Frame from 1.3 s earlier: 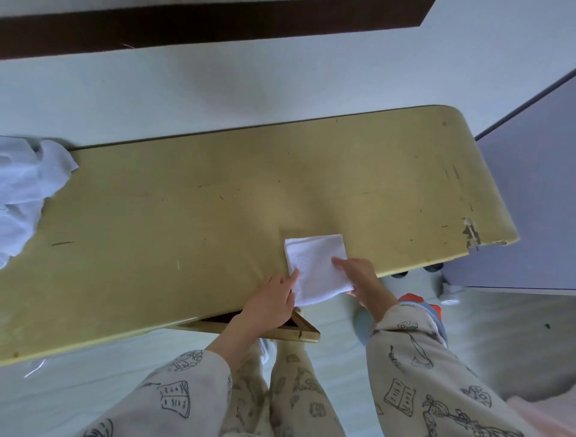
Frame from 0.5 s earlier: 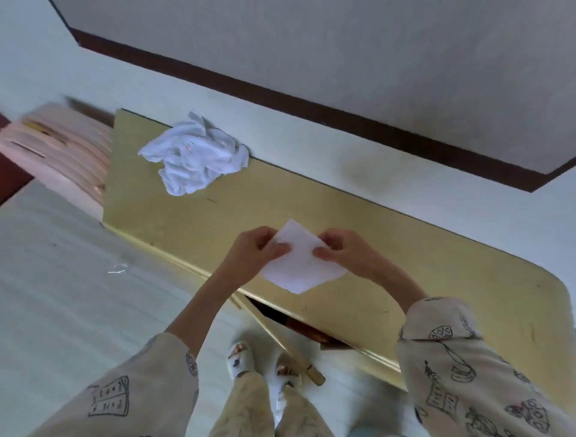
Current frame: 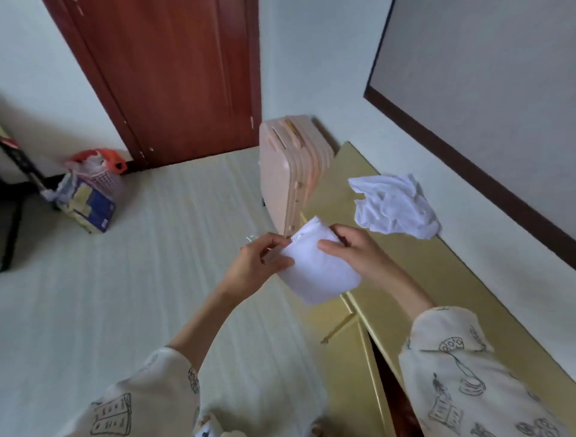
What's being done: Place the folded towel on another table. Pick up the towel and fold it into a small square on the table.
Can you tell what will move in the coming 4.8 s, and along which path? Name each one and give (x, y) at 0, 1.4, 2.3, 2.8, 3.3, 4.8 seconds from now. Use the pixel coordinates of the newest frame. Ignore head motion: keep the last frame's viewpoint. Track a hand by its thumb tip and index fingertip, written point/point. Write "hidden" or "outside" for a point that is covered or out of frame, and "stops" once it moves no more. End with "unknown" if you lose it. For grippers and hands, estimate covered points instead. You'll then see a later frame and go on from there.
white square towel: (317, 263) outside outside outside outside hidden
left hand: (294, 261)/(289, 248) outside outside outside outside (82, 157)/(82, 160)
right hand: (318, 243)/(329, 248) outside outside outside outside (65, 187)/(82, 191)

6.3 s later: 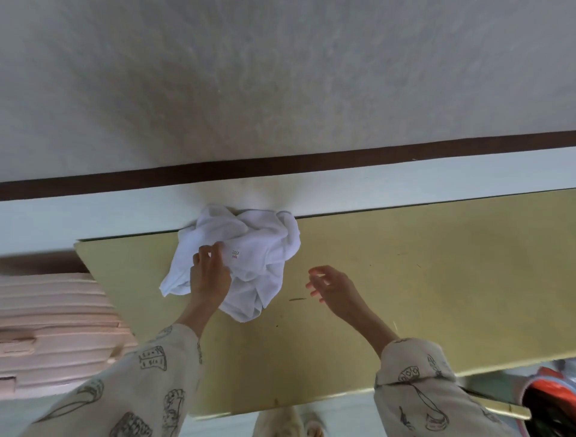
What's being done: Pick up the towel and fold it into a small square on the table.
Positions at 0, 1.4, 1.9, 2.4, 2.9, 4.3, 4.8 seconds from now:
white square towel: (236, 245) (550, 286) outside (495, 294) (482, 299) (476, 304) (476, 304)
left hand: (223, 268)/(217, 246) (573, 247)/(558, 245) (550, 190)/(541, 188) (452, 316)/(450, 316) (431, 271)/(435, 273) (424, 277)/(425, 277) (427, 270)/(414, 268)
right hand: (312, 276)/(307, 273) outside outside (559, 328)/(546, 319) (527, 282)/(524, 284) (520, 283)/(519, 284) (519, 281)/(520, 280)

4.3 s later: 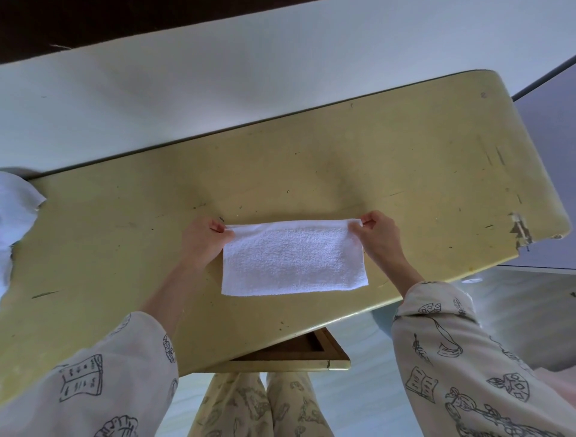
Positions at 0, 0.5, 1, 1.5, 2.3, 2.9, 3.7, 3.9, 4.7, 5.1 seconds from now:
white square towel: (294, 258) (294, 257) (294, 257) (294, 260) (292, 258) (288, 259) (291, 254) (319, 257) stops
left hand: (230, 233)/(228, 234) (230, 224)/(219, 222) (227, 274)/(218, 278) (229, 284)/(224, 291) (273, 257)/(267, 230) (233, 254)/(205, 243) (252, 226)/(242, 207) (315, 235)/(307, 217) (299, 259)/(290, 239) (289, 273)/(281, 249)
right hand: (353, 222)/(356, 221) (351, 219)/(358, 216) (357, 258)/(363, 264) (360, 274)/(365, 280) (298, 253)/(301, 229) (311, 252)/(319, 227) (338, 241)/(337, 224) (362, 248)/(347, 245) (353, 261)/(353, 261) (345, 277)/(347, 275)

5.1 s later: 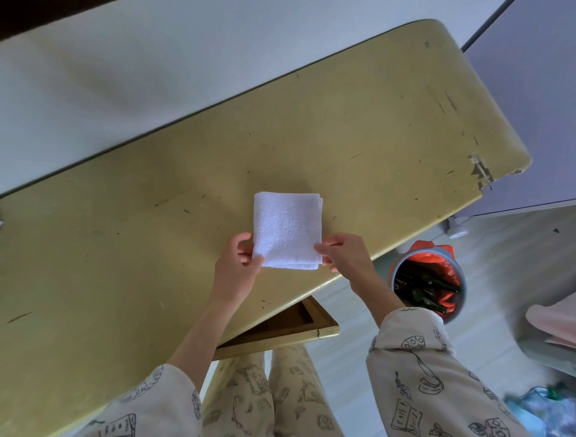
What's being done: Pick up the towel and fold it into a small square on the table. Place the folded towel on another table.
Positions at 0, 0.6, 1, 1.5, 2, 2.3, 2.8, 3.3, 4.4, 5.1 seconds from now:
white square towel: (288, 230) (286, 234) (283, 234) (280, 236) (276, 236) (280, 239) (304, 252) (305, 255) (301, 262) (225, 287)
left hand: (261, 251)/(250, 230) (252, 261)/(255, 230) (241, 260)/(245, 249) (235, 254)/(243, 249) (254, 229)/(260, 205) (267, 225)/(265, 197) (293, 273)/(294, 239) (299, 292)/(315, 271) (295, 308)/(310, 283) (112, 324)/(127, 291)
right hand: (316, 245)/(319, 244) (310, 256)/(314, 261) (306, 257)/(309, 261) (303, 252)/(306, 270) (287, 238)/(298, 214) (288, 240)/(303, 214) (362, 262)/(364, 251) (329, 289)/(330, 297) (322, 278)/(319, 288) (214, 279)/(220, 275)

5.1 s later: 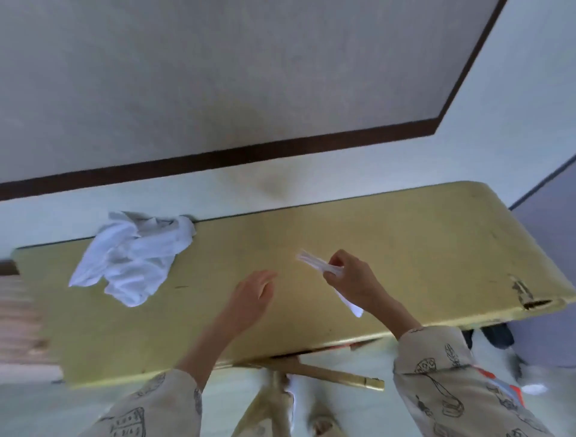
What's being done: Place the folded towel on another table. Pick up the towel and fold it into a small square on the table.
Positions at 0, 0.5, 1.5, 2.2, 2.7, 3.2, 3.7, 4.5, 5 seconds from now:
left hand: (273, 277)/(276, 269) outside unknown
right hand: (327, 270)/(331, 268) outside unknown

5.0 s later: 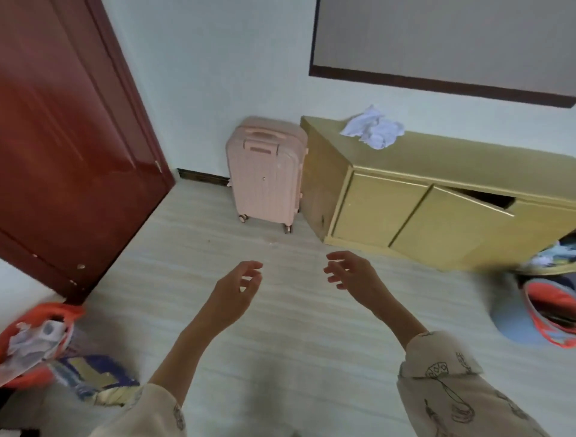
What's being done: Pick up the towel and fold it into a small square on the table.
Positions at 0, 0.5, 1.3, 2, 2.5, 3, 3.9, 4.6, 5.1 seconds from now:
white square towel: hidden hidden (374, 100) (367, 108) (404, 74) (477, 90) outside (524, 157) (517, 165)
left hand: (259, 276)/(263, 266) (348, 166)/(351, 166) (362, 126)/(361, 127) (348, 127)/(347, 125) (406, 95)/(399, 93) (450, 93)/(448, 96) (543, 88)/(542, 91) (487, 155)/(487, 156) (491, 156)/(488, 158)
right hand: (329, 264)/(324, 259) (401, 158)/(396, 157) (394, 116)/(391, 118) (386, 115)/(383, 118) (416, 78)/(414, 79) (516, 89)/(511, 91) outside (547, 177)/(543, 181) (544, 179)/(542, 184)

